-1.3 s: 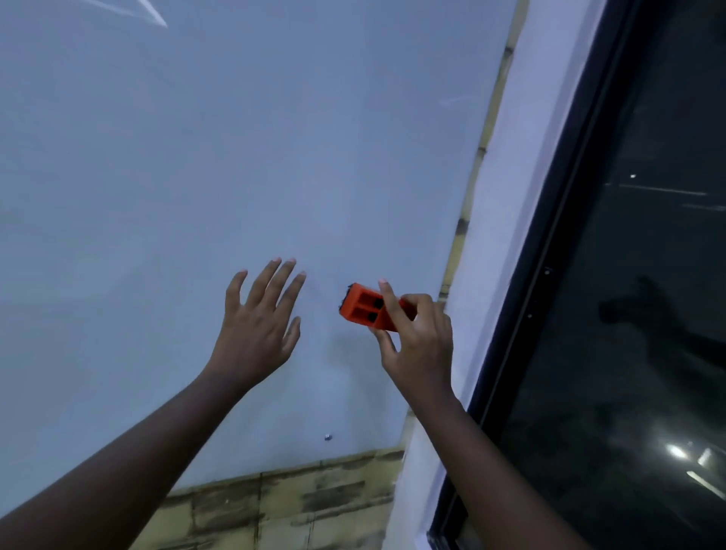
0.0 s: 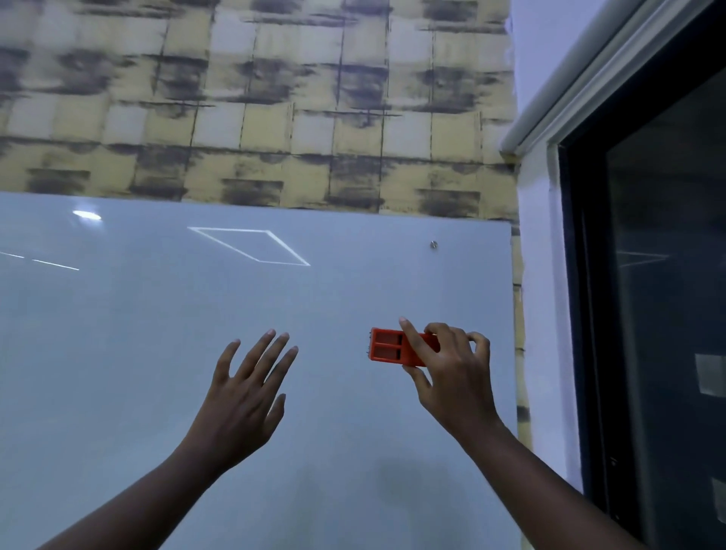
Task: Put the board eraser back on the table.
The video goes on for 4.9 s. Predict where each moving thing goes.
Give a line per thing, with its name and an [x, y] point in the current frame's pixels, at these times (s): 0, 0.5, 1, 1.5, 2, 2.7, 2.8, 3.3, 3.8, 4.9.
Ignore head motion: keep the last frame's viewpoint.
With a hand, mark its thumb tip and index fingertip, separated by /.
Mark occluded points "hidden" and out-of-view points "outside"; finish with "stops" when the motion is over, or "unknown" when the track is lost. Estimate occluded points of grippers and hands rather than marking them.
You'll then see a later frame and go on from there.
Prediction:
red board eraser: [404, 347] [380, 327] [359, 329] [310, 344] [101, 380] outside outside outside outside hidden
left hand: [279, 392]/[284, 348] [254, 364]/[254, 324] [247, 357]/[244, 315] [197, 373]/[192, 328] outside outside outside outside unknown
right hand: [416, 364]/[414, 318] [384, 344]/[393, 304] [368, 347]/[370, 309] [308, 365]/[314, 323] [106, 405]/[120, 353] outside outside outside outside unknown

